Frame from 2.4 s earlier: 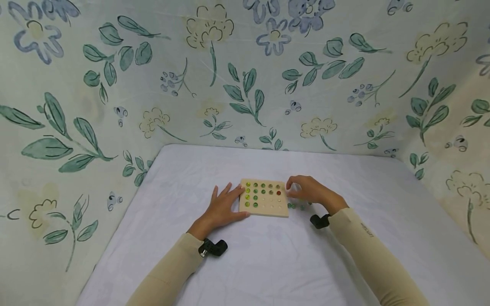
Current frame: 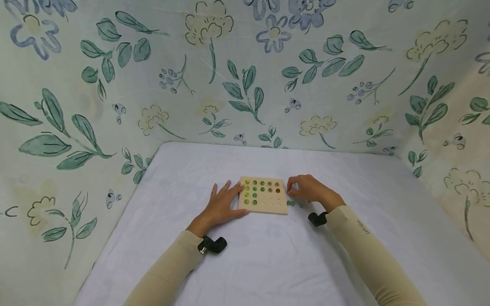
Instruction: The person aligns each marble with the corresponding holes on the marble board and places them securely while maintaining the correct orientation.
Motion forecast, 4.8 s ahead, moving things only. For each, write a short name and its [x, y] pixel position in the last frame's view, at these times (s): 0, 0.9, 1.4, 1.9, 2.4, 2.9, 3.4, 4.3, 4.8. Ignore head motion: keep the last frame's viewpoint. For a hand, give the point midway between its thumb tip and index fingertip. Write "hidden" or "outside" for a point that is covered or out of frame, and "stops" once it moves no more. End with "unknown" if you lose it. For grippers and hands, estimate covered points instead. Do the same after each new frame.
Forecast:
dark red marble: [289, 191] [284, 188] [270, 190] [269, 195] stops
right hand: [293, 194] [288, 189] [275, 191] [272, 194] [273, 196] [274, 197] [273, 197] [281, 195] [292, 198]

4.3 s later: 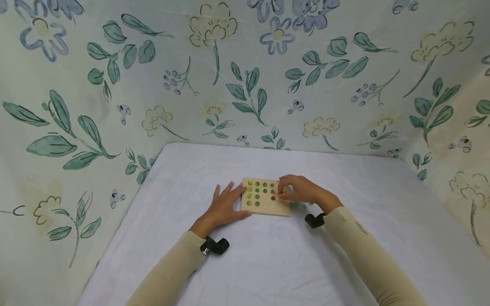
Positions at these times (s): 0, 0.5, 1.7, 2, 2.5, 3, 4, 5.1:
green marble: [296, 205] [296, 205] [296, 205] [296, 205] [295, 202] [291, 199] [273, 193] [266, 195]
right hand: [284, 197] [295, 200] [299, 207] [300, 206] [301, 205] [296, 200] [276, 194] [269, 196]

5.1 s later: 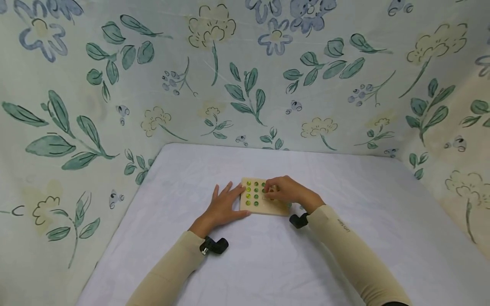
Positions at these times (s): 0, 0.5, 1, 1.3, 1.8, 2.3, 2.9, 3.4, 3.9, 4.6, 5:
right hand: [268, 196] [268, 196] [268, 196] [269, 194] [283, 195] [294, 199] [295, 202] [294, 206] [295, 205] [296, 204] [292, 200]

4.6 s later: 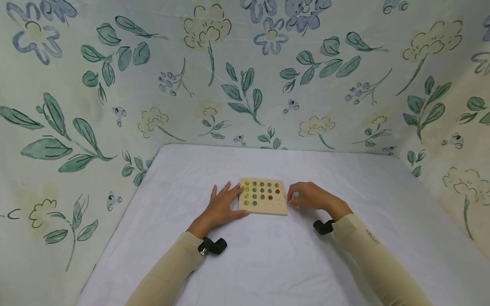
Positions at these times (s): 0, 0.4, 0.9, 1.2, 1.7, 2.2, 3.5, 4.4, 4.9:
green marble: [289, 201] [286, 198] [273, 195] [267, 196] [261, 199] [262, 202] stops
right hand: [293, 203] [290, 199] [277, 197] [270, 198] [265, 200] [265, 202] [266, 202] [290, 194] [303, 197]

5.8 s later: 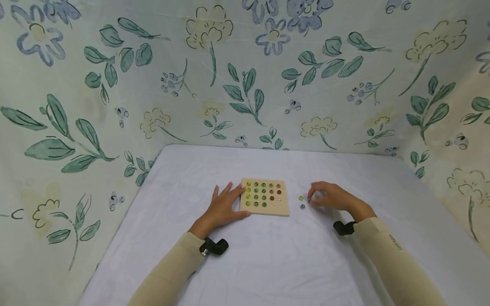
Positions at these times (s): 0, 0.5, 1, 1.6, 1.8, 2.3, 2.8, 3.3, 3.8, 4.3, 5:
dark olive marble: [310, 202] [310, 202] [310, 202] [302, 197] [297, 196] [287, 196] [283, 198] stops
right hand: [314, 202] [315, 203] [315, 203] [306, 199] [302, 198] [292, 199] [286, 199] [285, 199] [285, 200] [286, 199] [299, 197]

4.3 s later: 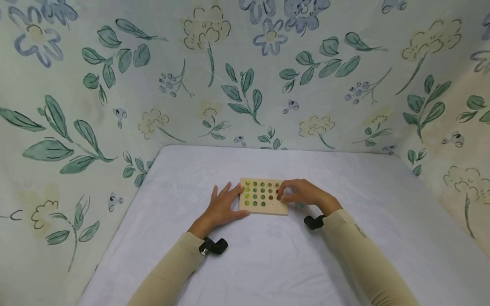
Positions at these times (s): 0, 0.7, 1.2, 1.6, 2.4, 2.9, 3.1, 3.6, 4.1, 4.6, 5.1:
yellow-green marble: [300, 197] [300, 197] [300, 197] [300, 197] [300, 197] [300, 196] [300, 197] [301, 196] [302, 194] [294, 194] [282, 197]
right hand: [284, 198] [297, 196] [307, 195] [307, 197] [305, 197] [305, 198] [306, 198] [306, 198] [306, 196] [298, 196] [286, 200]

